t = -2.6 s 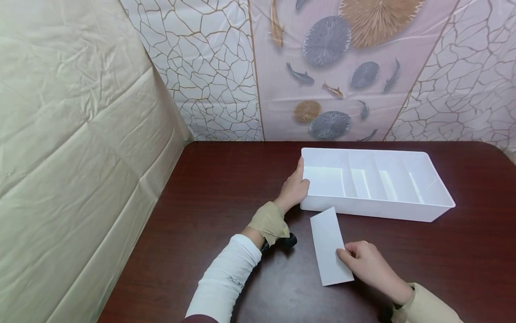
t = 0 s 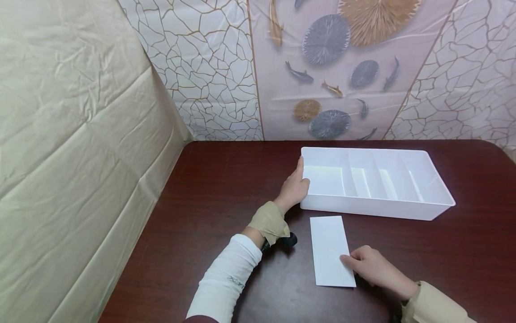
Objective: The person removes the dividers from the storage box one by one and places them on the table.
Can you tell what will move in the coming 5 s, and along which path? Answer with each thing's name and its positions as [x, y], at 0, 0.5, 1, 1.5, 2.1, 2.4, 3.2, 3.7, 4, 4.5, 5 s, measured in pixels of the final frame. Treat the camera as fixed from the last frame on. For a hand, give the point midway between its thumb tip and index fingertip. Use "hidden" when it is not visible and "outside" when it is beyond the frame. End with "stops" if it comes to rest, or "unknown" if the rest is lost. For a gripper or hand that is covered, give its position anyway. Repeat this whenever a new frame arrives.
right hand: [352, 262] [353, 266] [351, 268] [353, 268] [355, 266] [356, 258] [360, 242] [359, 232] [360, 224] [363, 210] [365, 199]

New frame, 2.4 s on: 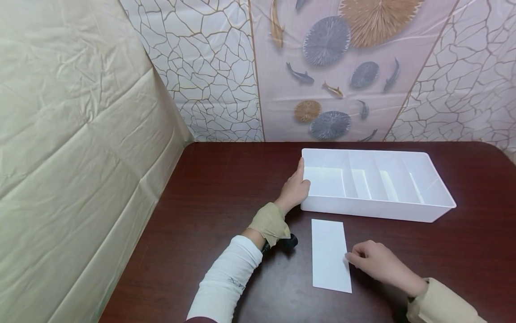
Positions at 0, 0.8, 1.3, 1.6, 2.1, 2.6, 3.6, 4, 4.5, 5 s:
right hand: [356, 259] [360, 242] [359, 233] [361, 225] [363, 211] [366, 200] [367, 191] [365, 188] stops

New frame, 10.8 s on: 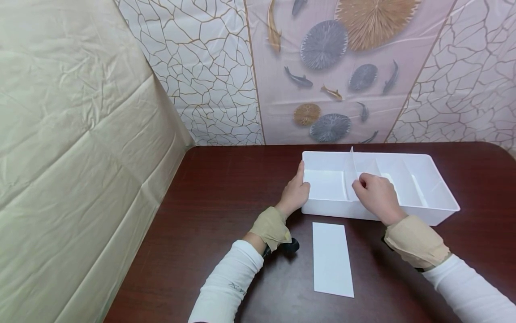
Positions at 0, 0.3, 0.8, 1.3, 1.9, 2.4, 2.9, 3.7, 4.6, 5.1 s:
white plastic divider: [352, 174] [352, 173] [352, 173] [352, 172] [353, 171] [354, 170] [355, 169] [357, 168] [360, 166] [361, 166]
right hand: [363, 186] [365, 185] [366, 185] [366, 183] [367, 181] [368, 181] [368, 179] [370, 177] [375, 175] [376, 175]

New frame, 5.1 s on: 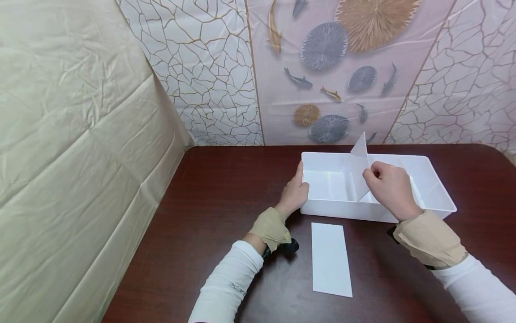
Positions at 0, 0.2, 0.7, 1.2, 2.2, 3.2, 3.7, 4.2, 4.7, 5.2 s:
white plastic divider: [360, 167] [361, 167] [362, 168] [362, 171] [364, 178] [365, 185] [365, 187] [364, 194] [365, 198] [367, 204]
right hand: [375, 176] [376, 176] [376, 179] [377, 182] [380, 190] [382, 198] [383, 201] [383, 207] [384, 212] [386, 219]

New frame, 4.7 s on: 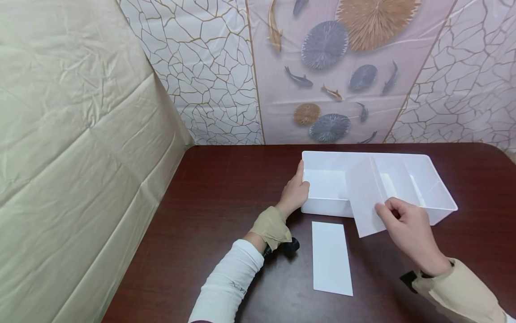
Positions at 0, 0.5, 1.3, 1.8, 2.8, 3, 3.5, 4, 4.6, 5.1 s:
white plastic divider: [365, 197] [368, 203] [369, 210] [369, 217] [370, 227] [370, 228] [370, 232] [369, 235] [367, 238] [366, 242]
right hand: [384, 212] [387, 218] [390, 226] [391, 234] [393, 243] [393, 244] [393, 248] [391, 252] [389, 252] [387, 254]

